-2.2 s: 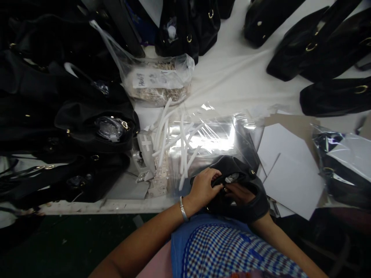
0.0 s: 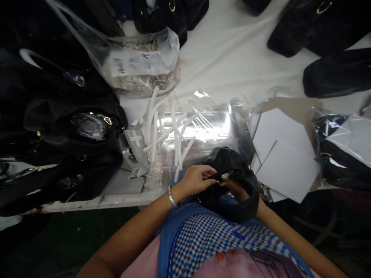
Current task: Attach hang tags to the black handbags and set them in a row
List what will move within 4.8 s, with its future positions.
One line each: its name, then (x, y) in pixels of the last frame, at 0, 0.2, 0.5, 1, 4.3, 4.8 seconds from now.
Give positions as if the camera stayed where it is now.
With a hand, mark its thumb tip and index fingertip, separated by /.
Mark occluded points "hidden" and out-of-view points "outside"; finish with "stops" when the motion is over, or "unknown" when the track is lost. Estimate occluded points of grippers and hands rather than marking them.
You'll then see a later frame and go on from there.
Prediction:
black handbag with gold hardware: (230, 184) (231, 185) (230, 185) (231, 184) (221, 180) (214, 173)

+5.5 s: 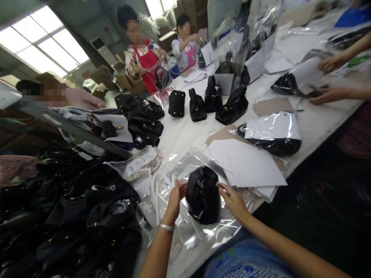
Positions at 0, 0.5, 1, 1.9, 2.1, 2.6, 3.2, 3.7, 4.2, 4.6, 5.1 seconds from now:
black handbag with gold hardware: (203, 195) (204, 200) (197, 186) (200, 201) (200, 201) (207, 200) (207, 198) (205, 197) (205, 195) stops
white foam strip: hidden hidden (171, 195) (182, 191) (228, 186) (207, 190) (196, 190) hidden hidden hidden hidden
left hand: (178, 181)/(193, 185) (196, 187)/(200, 184) (184, 207)/(181, 208) (173, 198)/(177, 189) (180, 190)/(175, 180) (196, 185)/(196, 181) (181, 189)/(187, 182) (192, 193)/(193, 188) (191, 193)/(195, 191) (195, 193)/(195, 188) (186, 180)/(193, 180)
right hand: (218, 190)/(215, 184) (193, 184)/(198, 188) (193, 173)/(191, 172) (197, 206)/(196, 207) (228, 193)/(221, 180) (202, 188)/(197, 185) (192, 184)/(191, 184) (193, 185)/(190, 182) (198, 190)/(197, 190) (199, 190)/(199, 191) (208, 194)/(201, 196)

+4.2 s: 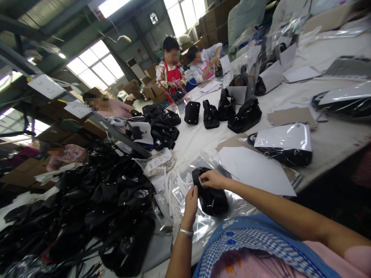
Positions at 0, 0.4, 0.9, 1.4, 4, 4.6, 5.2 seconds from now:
black handbag with gold hardware: (211, 193) (211, 192) (210, 192) (204, 180) (212, 130) stops
black handbag with gold hardware: (192, 113) (192, 113) (192, 113) (192, 113) (184, 117) (186, 167) (193, 204)
left hand: (197, 187)/(201, 187) (200, 187)/(201, 184) (194, 176)/(200, 178) (200, 170)/(200, 166) unknown
right hand: (203, 186)/(203, 186) (204, 186)/(204, 187) (212, 191)/(206, 192) (200, 170)/(197, 175) (185, 113)/(185, 112) (183, 153)/(184, 150) unknown

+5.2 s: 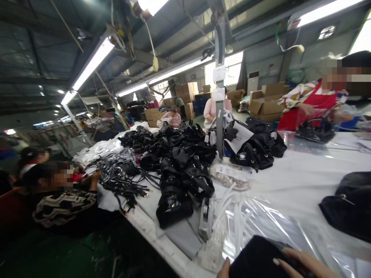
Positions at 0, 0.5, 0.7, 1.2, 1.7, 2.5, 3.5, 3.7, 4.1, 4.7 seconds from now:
black handbag with gold hardware: (264, 261) (263, 274) outside (259, 273) outside outside (267, 260) (266, 261) (266, 265) (267, 265)
left hand: (232, 252)/(239, 265) (254, 269)/(256, 254) (264, 271)/(263, 254) (261, 251)/(264, 253) (260, 265)/(262, 266) outside/(278, 277) (229, 258)/(230, 258) (229, 250)/(230, 247) (235, 253)/(235, 254) (235, 255)/(237, 255)

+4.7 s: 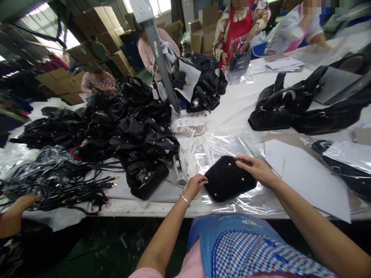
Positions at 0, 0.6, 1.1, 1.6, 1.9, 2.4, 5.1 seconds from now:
black handbag with gold hardware: (229, 178) (233, 180) (238, 177) (235, 188) (235, 190) (251, 171) (234, 184)
left hand: (208, 182)/(209, 182) (190, 194)/(189, 193) unknown
right hand: (237, 163)/(234, 159) (249, 171)/(246, 167) (250, 197)/(240, 194) (242, 212)/(236, 209) (242, 217)/(240, 217) (284, 181)/(285, 168) (246, 169)/(248, 161)

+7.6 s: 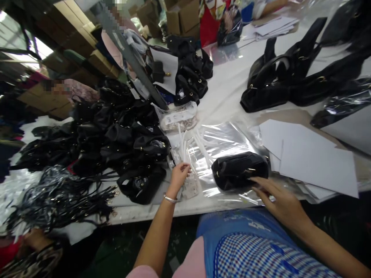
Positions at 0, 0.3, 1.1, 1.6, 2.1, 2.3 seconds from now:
hang tag with string: hidden (191, 190) (206, 204) (210, 180) (219, 175) (216, 176)
left hand: (191, 167)/(192, 167) (194, 195)/(190, 186) (199, 198)/(204, 200) (206, 176)/(208, 172) (217, 178)/(217, 171) (217, 178)/(217, 171)
right hand: (254, 191)/(249, 181) (232, 206)/(226, 205) (198, 189)/(199, 191) (222, 189)/(221, 188) (228, 183)/(227, 180) (224, 182)/(223, 180)

